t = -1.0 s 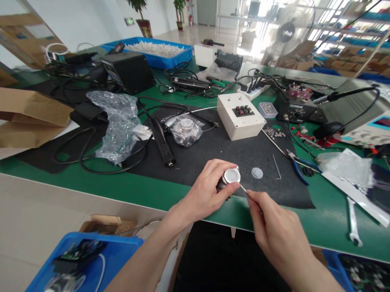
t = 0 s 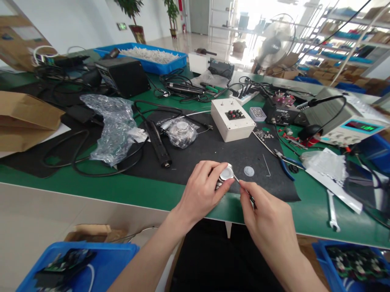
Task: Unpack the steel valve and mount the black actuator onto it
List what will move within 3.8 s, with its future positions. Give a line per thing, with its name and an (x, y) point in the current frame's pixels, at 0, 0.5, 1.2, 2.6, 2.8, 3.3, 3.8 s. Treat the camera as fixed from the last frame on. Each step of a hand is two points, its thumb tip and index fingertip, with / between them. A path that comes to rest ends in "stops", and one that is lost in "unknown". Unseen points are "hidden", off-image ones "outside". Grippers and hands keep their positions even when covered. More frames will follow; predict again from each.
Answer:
steel valve: (224, 178) (225, 177) (221, 179) (216, 181) stops
metal tweezers: (244, 190) (244, 188) (249, 180) (239, 178) stops
translucent plastic cap: (226, 173) (226, 173) (223, 173) (215, 175) (214, 174) stops
left hand: (230, 181)/(229, 166) (230, 180)/(229, 166) (232, 184)/(227, 165) (232, 189)/(226, 170) (231, 186)/(226, 170) (232, 187)/(225, 170) (233, 182)/(221, 170)
right hand: (244, 192)/(239, 186) (241, 192)/(237, 185) (251, 184)/(242, 179) (242, 180)/(237, 173) (242, 182)/(237, 175) (246, 187)/(238, 179) (242, 183)/(236, 175)

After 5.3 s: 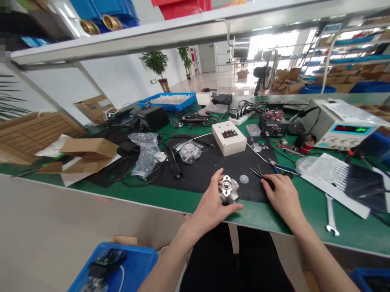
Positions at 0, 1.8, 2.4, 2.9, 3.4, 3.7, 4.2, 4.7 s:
steel valve: (229, 190) (233, 169) stops
black actuator with green circuit board and white cable: hidden hidden hidden (331, 208) (231, 183) (232, 170) (230, 144) (229, 151)
metal tweezers: (261, 177) (270, 179) stops

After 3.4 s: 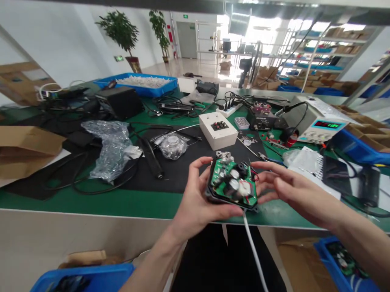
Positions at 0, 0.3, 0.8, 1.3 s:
black actuator with green circuit board and white cable: (232, 184) (231, 168) (225, 137) (222, 146)
left hand: (243, 212)/(215, 160) (215, 170)/(224, 157) (231, 156)/(230, 127) (226, 162)/(224, 135)
right hand: (269, 185)/(250, 168) (227, 201)/(227, 146) (218, 158)/(233, 127) (240, 151)/(234, 135)

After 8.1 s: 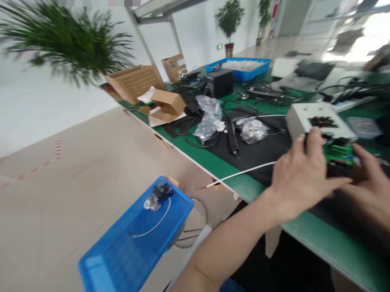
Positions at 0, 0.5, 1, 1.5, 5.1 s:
steel valve: hidden (309, 172) (314, 177) (318, 175) hidden
black actuator with green circuit board and white cable: (337, 154) (318, 152) (318, 151) (328, 149) (311, 153)
left hand: (360, 179)/(319, 123) (309, 177)/(298, 132) (326, 179)/(313, 129) (322, 171)/(342, 122) (341, 178)/(327, 129)

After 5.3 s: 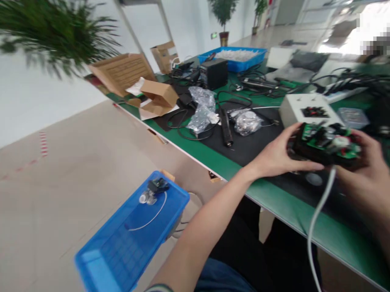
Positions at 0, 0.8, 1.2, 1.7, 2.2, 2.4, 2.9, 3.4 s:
black actuator with green circuit board and white cable: (326, 146) (326, 142) (328, 142) (339, 141) (332, 141) (337, 141) (333, 145) (332, 145)
left hand: (330, 169)/(314, 122) (308, 168)/(305, 142) (326, 164)/(309, 127) (350, 160)/(313, 137) (318, 164)/(303, 138) (318, 163)/(310, 138) (316, 164)/(306, 142) (310, 164)/(303, 144)

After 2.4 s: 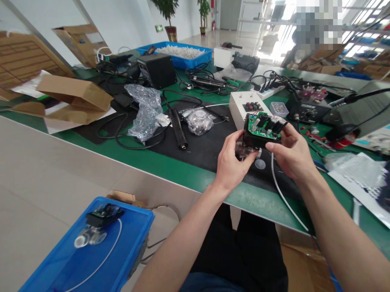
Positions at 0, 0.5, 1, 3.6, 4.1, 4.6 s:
steel valve: (247, 151) (246, 153) (248, 153) (253, 158) (251, 158) (249, 155)
black actuator with green circuit board and white cable: (263, 131) (262, 135) (262, 135) (255, 136) stops
left hand: (256, 152)/(246, 132) (255, 153)/(244, 136) (253, 154)/(244, 138) (255, 163)/(245, 135) stops
right hand: (268, 147)/(275, 117) (263, 153)/(275, 120) (264, 154)/(276, 121) unknown

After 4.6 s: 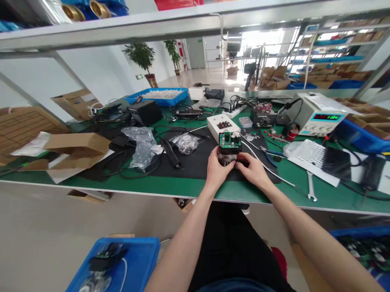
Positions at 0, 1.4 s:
right hand: (239, 164)/(235, 155) (239, 171)/(239, 162)

